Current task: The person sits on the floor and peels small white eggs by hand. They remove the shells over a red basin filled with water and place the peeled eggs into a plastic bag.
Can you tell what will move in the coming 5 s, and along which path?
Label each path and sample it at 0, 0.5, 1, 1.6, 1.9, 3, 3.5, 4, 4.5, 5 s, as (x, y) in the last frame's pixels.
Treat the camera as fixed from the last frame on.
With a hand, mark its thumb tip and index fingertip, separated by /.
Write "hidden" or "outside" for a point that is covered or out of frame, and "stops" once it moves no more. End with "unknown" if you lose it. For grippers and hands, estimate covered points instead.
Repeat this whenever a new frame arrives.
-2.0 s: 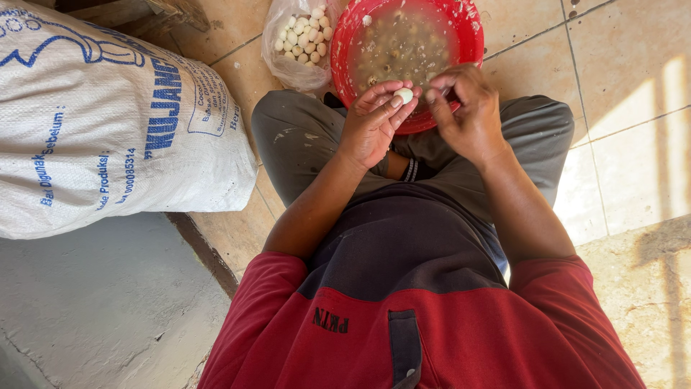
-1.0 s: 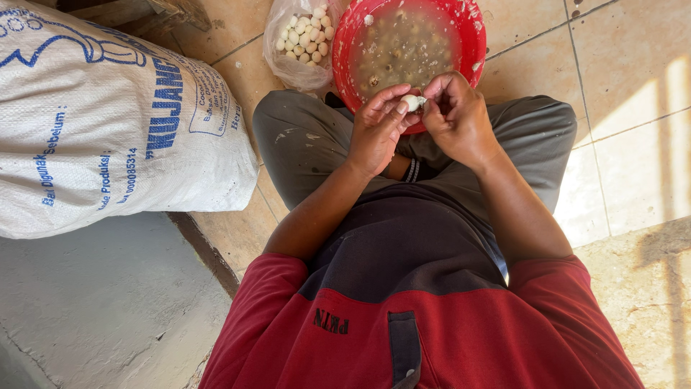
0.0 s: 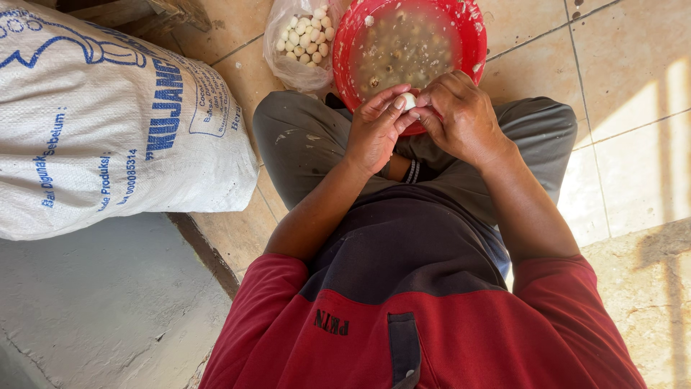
left hand: (398, 101)/(407, 87) (398, 100)/(401, 90) (404, 105)/(404, 84) (412, 114)/(407, 87) (411, 113)/(413, 88) (299, 23)/(299, 22) (359, 23)/(353, 11) (380, 82)/(400, 65) (390, 60)/(390, 44) (410, 48)/(409, 28)
right hand: (416, 111)/(424, 101) (421, 104)/(426, 100) (417, 103)/(426, 93) (429, 100)/(432, 95) (437, 98)/(437, 92) (434, 35)/(429, 24) (422, 56)/(421, 39) (402, 115)/(398, 99) (387, 131)/(380, 120) (383, 122)/(381, 109)

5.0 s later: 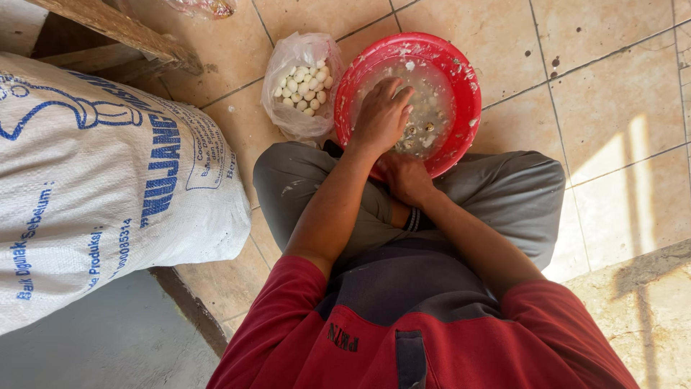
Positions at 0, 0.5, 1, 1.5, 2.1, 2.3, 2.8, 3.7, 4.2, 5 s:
small quail egg: hidden (378, 166) (377, 166) (383, 157) (385, 155) (383, 158) (426, 108) (407, 71) (416, 79) (424, 87)
left hand: (410, 107)/(409, 90) (402, 83)/(399, 73) (402, 81)/(399, 71) (373, 81)/(354, 63) (367, 75)/(363, 61) (372, 67)/(366, 54) (412, 92)/(414, 79) (395, 73)/(406, 58) (407, 82)/(415, 68) (417, 91)/(425, 79)
right hand: (382, 169)/(381, 157) (382, 166)/(377, 153) (377, 165)/(372, 157) (383, 163)/(375, 154) (379, 164)/(376, 154) (377, 166)/(375, 156) (419, 119)/(426, 104) (472, 106)/(489, 90) (471, 89)/(484, 81) (435, 91)/(440, 82)

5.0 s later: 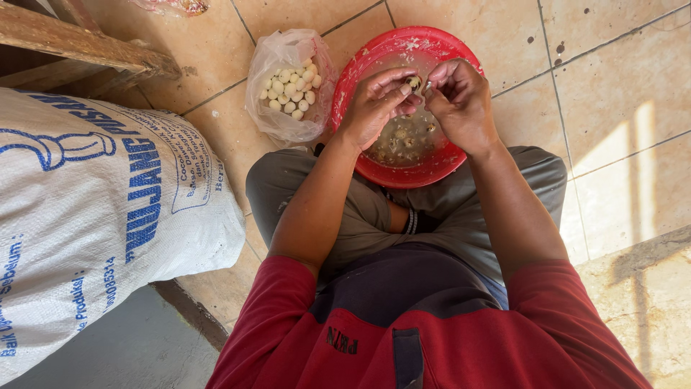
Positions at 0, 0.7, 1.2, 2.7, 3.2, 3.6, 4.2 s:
small quail egg: (413, 83) (381, 78) (409, 90) (419, 95) (415, 90) (418, 104) (424, 104)
left hand: (406, 89)/(414, 75) (375, 69)/(384, 73) (404, 91)/(408, 80) (418, 106)/(411, 92) (405, 85)/(417, 79) (413, 98)/(420, 92) (413, 102)/(426, 91)
right hand: (426, 89)/(431, 78) (394, 117)/(397, 108) (426, 94)/(426, 89) (429, 92)/(436, 87) (440, 89)/(444, 85) (430, 101)/(431, 94) (439, 99)/(443, 93)

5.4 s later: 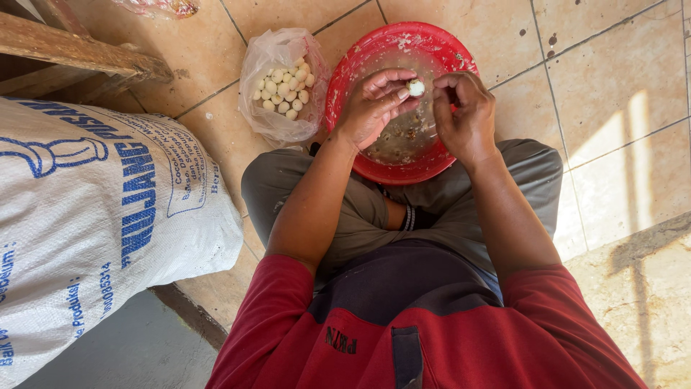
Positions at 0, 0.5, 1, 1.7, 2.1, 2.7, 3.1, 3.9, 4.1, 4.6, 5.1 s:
left hand: (403, 93)/(411, 76) (414, 106)/(417, 91) (404, 91)/(413, 76) (406, 95)/(419, 80) (404, 93)/(418, 78) (417, 107)/(425, 88) (410, 99)/(415, 81) (419, 108)/(421, 89) (419, 102)/(419, 87) (410, 99)/(409, 86) (415, 99)/(422, 83)
right hand: (440, 88)/(438, 84) (431, 91)/(432, 86) (437, 92)/(441, 89) (430, 94)/(432, 90) (434, 94)/(439, 84) (445, 94)/(440, 88) (430, 99)/(432, 92) (435, 92)/(439, 88) (434, 91)/(437, 86) (426, 101)/(430, 96) (435, 96)/(439, 86)

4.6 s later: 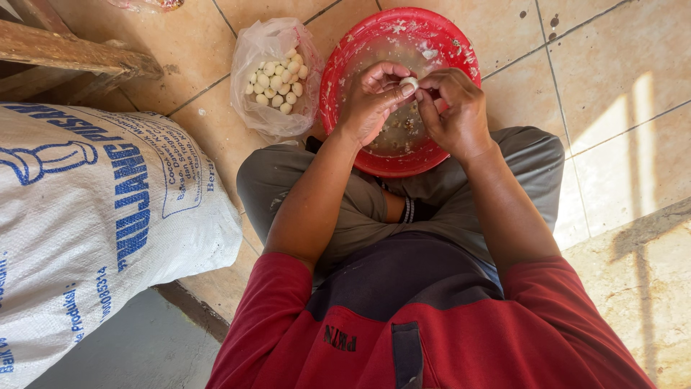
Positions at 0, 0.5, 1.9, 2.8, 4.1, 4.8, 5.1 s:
left hand: (407, 89)/(406, 75) (412, 89)/(419, 72) (422, 101)/(420, 74) (405, 83)/(411, 73) (378, 95)/(387, 74) (390, 109)/(389, 98) (368, 86)/(364, 80)
right hand: (423, 91)/(427, 85) (432, 85)/(436, 75) (425, 93)/(427, 81) (453, 75)/(445, 70) (412, 108)/(404, 100) (368, 158)/(374, 154) (371, 155)/(367, 145)

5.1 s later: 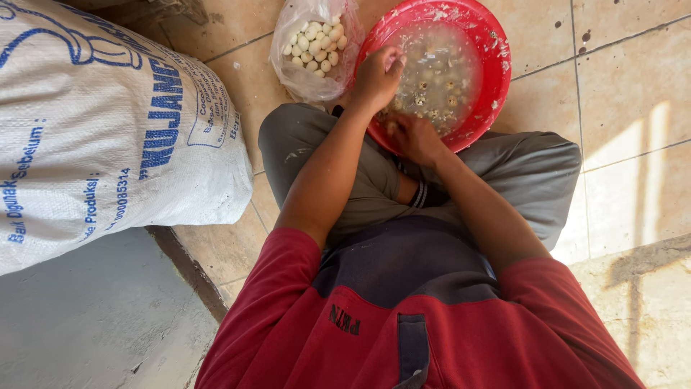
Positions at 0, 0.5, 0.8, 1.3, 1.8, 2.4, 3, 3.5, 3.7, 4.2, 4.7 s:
small quail egg: (392, 128) (386, 119) (381, 124) (373, 133) (382, 123) (395, 98) (374, 119) (436, 63) (433, 67) stops
red plastic basin: (432, 77) (432, 77) (432, 77) (432, 77) (432, 77) (419, 81) (422, 63) (413, 61) stops
left hand: (406, 56)/(403, 52) (416, 54)/(414, 50) (421, 50)/(420, 49) (421, 48)/(420, 47) (381, 38)/(369, 22) (365, 37)/(363, 30) (368, 10)/(367, 7) (430, 76)/(433, 56) (428, 77)/(431, 58) (435, 81)/(437, 62) (427, 71)/(437, 58)
right hand: (394, 127)/(392, 117) (380, 126)/(381, 112) (374, 133)/(369, 122) (370, 138)/(373, 129) (380, 130)/(379, 116) (391, 103)/(394, 91) (375, 121)/(370, 108) (442, 69)/(443, 59) (438, 71)/(437, 63) (448, 70)/(451, 61) (451, 73)/(453, 68)

